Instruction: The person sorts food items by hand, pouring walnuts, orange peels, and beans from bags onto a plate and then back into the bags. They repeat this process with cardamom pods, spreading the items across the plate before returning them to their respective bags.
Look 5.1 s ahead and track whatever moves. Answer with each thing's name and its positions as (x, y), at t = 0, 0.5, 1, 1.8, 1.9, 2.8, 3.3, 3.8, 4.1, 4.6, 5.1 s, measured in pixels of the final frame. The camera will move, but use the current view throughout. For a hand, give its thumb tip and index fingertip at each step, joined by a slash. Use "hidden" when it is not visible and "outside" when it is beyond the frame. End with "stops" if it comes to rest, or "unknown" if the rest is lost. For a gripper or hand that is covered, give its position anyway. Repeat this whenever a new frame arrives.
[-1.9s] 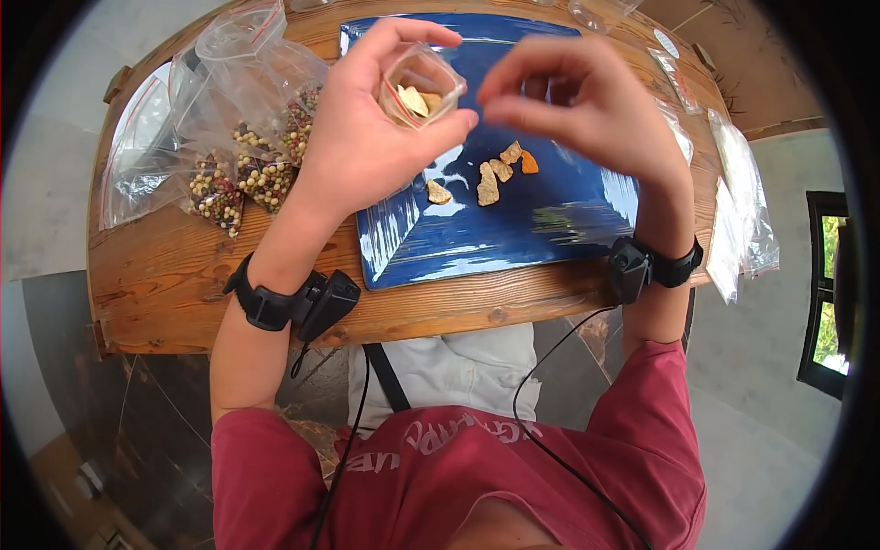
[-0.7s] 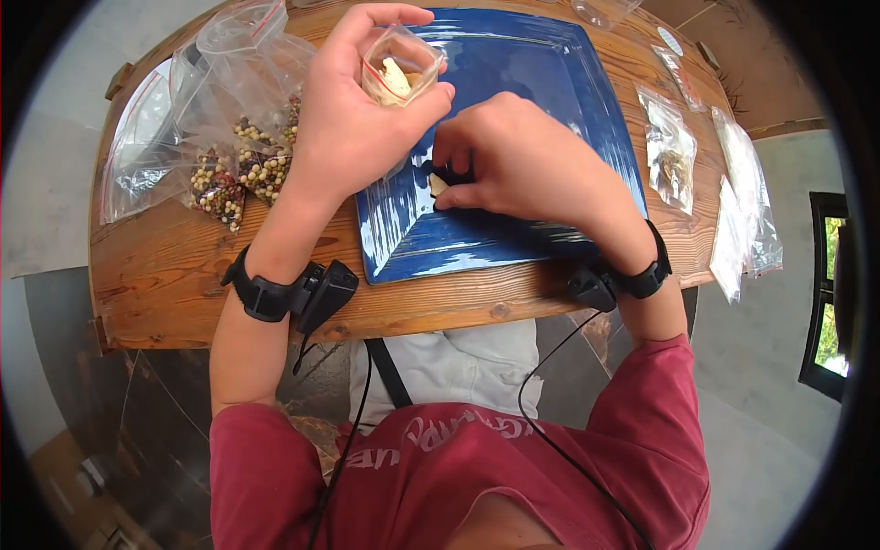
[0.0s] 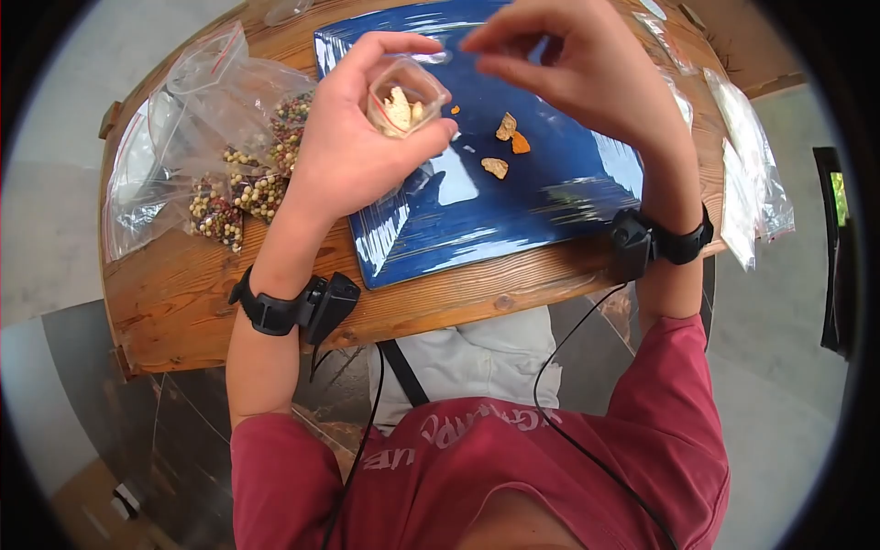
small clear zip bag of orange peels: (406, 100) (407, 102) (382, 88) (400, 99) (398, 97) (409, 104) (406, 103) (424, 118) (430, 115) (449, 95) (456, 103)
tan orange peel piece: (506, 126) (480, 106) hidden hidden hidden hidden hidden hidden hidden hidden hidden
left hand: (452, 125)/(438, 55) (454, 128)/(441, 58) (436, 103)/(402, 35) (450, 118)/(420, 43) (448, 119)/(418, 46) (458, 124)/(434, 47) (452, 126)/(428, 49) (467, 142)/(438, 61) (474, 147)/(435, 76) (437, 91)/(421, 77) (424, 63)/(405, 60)
right hand: (491, 89)/(479, 60) (495, 102)/(490, 92) (456, 85)/(451, 74) (447, 57)/(434, 40) (481, 69)/(479, 53) (467, 73)/(460, 62) (506, 164)/(504, 152) (460, 99)/(448, 85) (489, 121)/(484, 106) (500, 90)/(500, 69) (500, 65)/(497, 51)

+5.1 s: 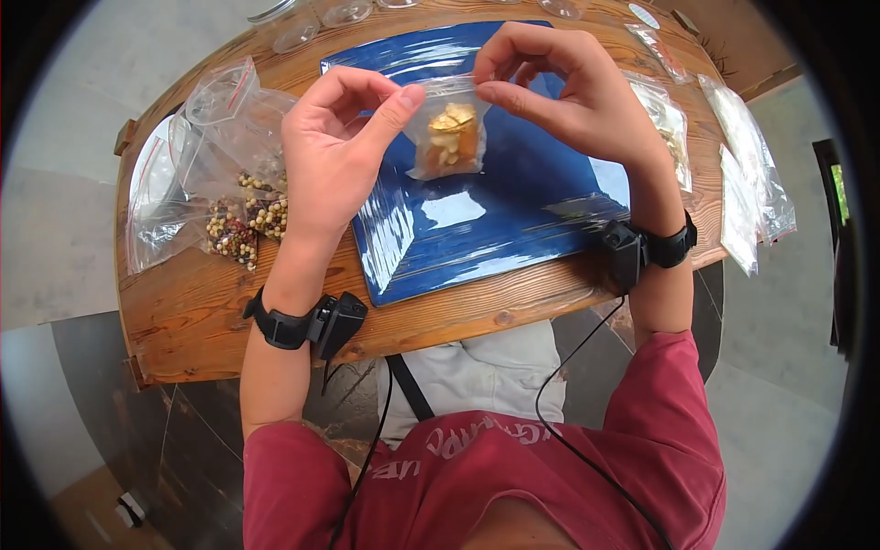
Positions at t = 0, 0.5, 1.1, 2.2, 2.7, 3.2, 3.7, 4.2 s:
small clear zip bag of orange peels: (448, 132) (467, 129) (470, 148) (462, 140) (457, 139) stops
left hand: (417, 96)/(401, 94) (436, 114)/(422, 89) (442, 115)/(438, 97) (436, 114)/(434, 108) (440, 115)/(437, 102) (438, 117)/(436, 106) (441, 120)/(435, 108) (435, 122)/(432, 113)
right hand: (487, 94)/(484, 81) (475, 91)/(464, 56) (458, 107)/(466, 104) (464, 99)/(475, 94) (460, 107)/(468, 100) (461, 108)/(466, 100) (459, 107)/(467, 100) (455, 115)/(464, 106)

